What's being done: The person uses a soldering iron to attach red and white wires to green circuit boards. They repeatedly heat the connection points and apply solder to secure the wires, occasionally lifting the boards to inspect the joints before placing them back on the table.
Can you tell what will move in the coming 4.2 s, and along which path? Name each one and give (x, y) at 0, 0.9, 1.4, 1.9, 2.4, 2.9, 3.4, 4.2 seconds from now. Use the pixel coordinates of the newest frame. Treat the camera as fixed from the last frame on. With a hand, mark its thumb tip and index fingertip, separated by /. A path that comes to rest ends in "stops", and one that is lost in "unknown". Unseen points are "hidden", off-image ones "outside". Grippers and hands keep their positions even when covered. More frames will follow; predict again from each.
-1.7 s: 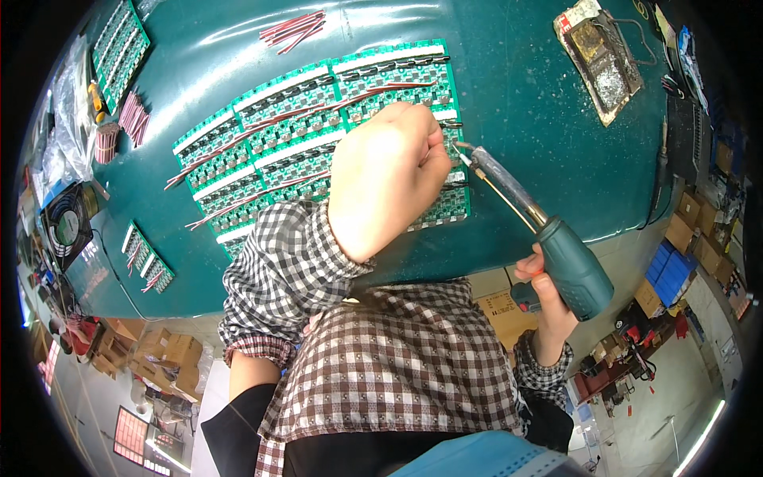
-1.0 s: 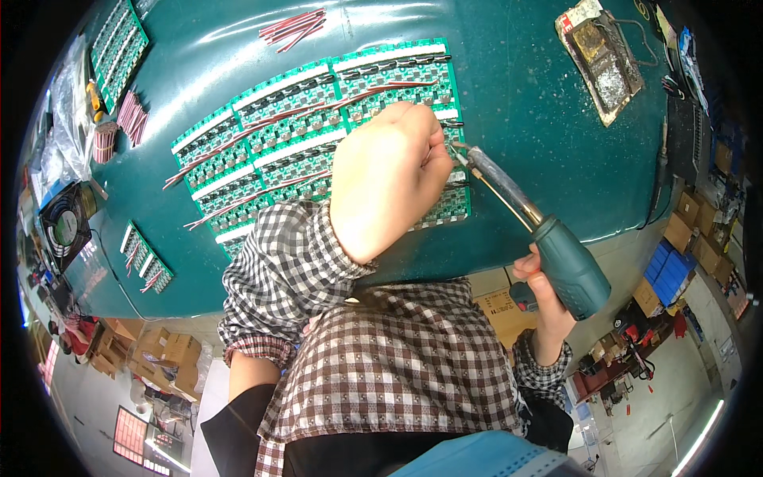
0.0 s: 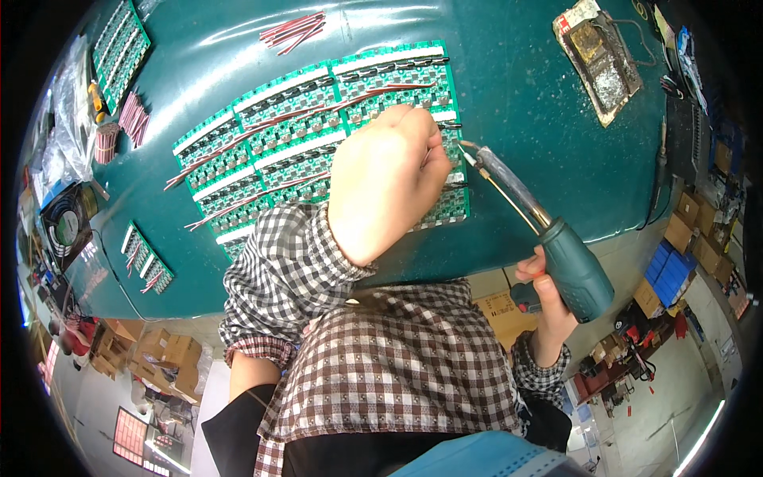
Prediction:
green soldering gun: (559, 246) (557, 247) (556, 246) (554, 246) (553, 246) (556, 246) (556, 246) (578, 246)
right hand: (535, 278)/(539, 246) (531, 279)/(535, 251) (529, 279)/(534, 247) (527, 277)/(534, 246) (525, 276)/(533, 247) (527, 279)/(535, 248) (528, 278)/(536, 248) (559, 276)/(551, 246)

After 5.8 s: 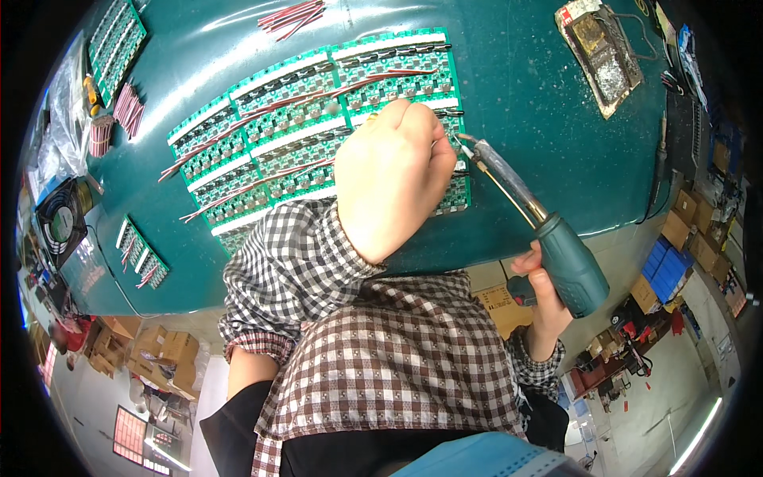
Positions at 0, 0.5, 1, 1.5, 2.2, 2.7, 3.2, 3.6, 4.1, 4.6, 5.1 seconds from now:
green soldering gun: (557, 238) (556, 238) (553, 239) (556, 240) (557, 240) (591, 238) (606, 196) (608, 197) (613, 190) stops
green circuit board panel with wires: (401, 92) (401, 92) (401, 92) (401, 92) (401, 92) (401, 92) (401, 92) (406, 122) (505, 51) (482, 157) (487, 148)
left hand: (435, 139)/(432, 137) (436, 138)/(433, 137) (436, 139)/(432, 135) (436, 138)/(432, 137) (436, 139)/(433, 138) (438, 139)/(432, 138) (392, 83)/(373, 36) (415, 70)/(395, 21) outside (205, 83)/(241, 40) (201, 77)/(236, 35)
right hand: (528, 270)/(536, 242) (527, 271)/(535, 241) (519, 270)/(529, 255) (518, 272)/(531, 256) (521, 272)/(530, 256) (581, 259)/(564, 230) (617, 209)/(586, 186) (614, 212)/(587, 188) (621, 206)/(601, 182) (626, 191)/(607, 171) (630, 197)/(611, 176)

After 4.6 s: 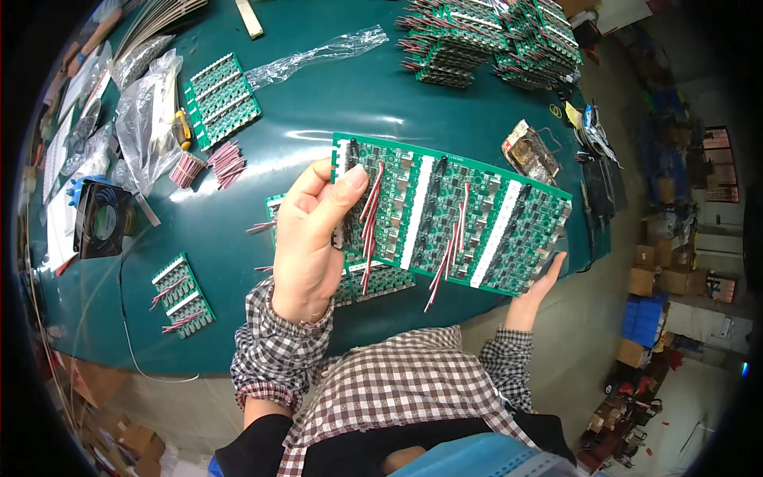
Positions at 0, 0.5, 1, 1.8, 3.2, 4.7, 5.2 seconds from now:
green soldering gun: (553, 256) (555, 258) (568, 250) (564, 203) (568, 221) (570, 230) (568, 231)
left hand: (356, 174)/(360, 162) (355, 171)/(359, 159) (360, 178)/(361, 165) (364, 177)/(372, 172) (374, 180)/(383, 174) (379, 187)/(382, 179) (384, 185)/(388, 180)
right hand: (564, 252)/(546, 244) (568, 256)/(550, 246) (569, 260)/(552, 250) (574, 264)/(554, 255) (569, 268)/(551, 260) (571, 268)/(555, 256) (573, 265)/(558, 255)

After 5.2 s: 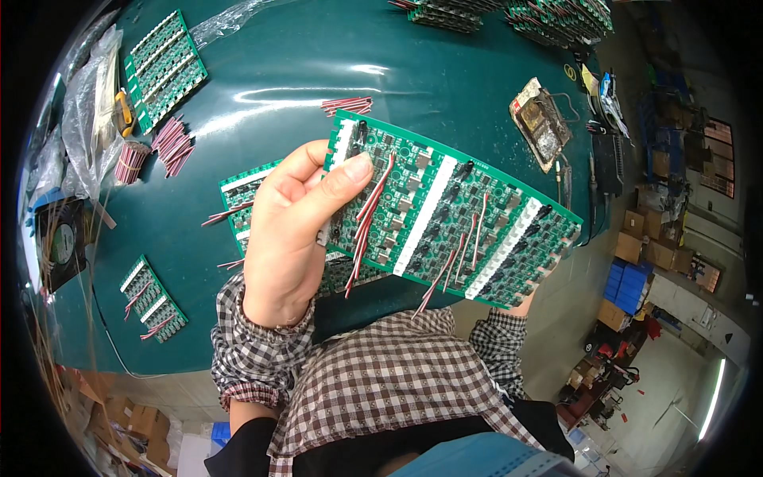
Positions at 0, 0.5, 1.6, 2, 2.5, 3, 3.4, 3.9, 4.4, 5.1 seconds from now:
green soldering gun: (565, 199) (563, 198) (560, 225) (558, 226) (554, 228) (553, 228) (558, 223) (557, 225) (541, 229) (521, 201)
green circuit board panel with wires: (448, 212) (449, 216) (455, 221) (450, 221) (410, 186) (402, 182) (411, 184) (414, 184) (406, 199) (428, 183)
green circuit board panel with wires: (241, 200) (241, 200) (241, 200) (241, 200) (241, 200) (241, 200) (241, 200) (241, 200) (241, 200) (293, 202)
left hand: (361, 161)/(366, 151) (360, 157)/(366, 150) (363, 148)/(373, 146) (370, 143)/(381, 140) (435, 138)/(426, 124) (412, 130)/(413, 100) (410, 124)/(424, 103) (398, 122)/(418, 110) (288, 195)/(283, 157) (301, 246)/(249, 209)
right hand: (569, 236)/(553, 223) (565, 235)/(549, 225) (568, 238)/(547, 224) (565, 237)/(545, 222) (561, 243)/(542, 224) (561, 243)/(542, 225) (565, 238)/(546, 221) (567, 236)/(547, 219) (552, 241)/(528, 225) (528, 211)/(503, 193)

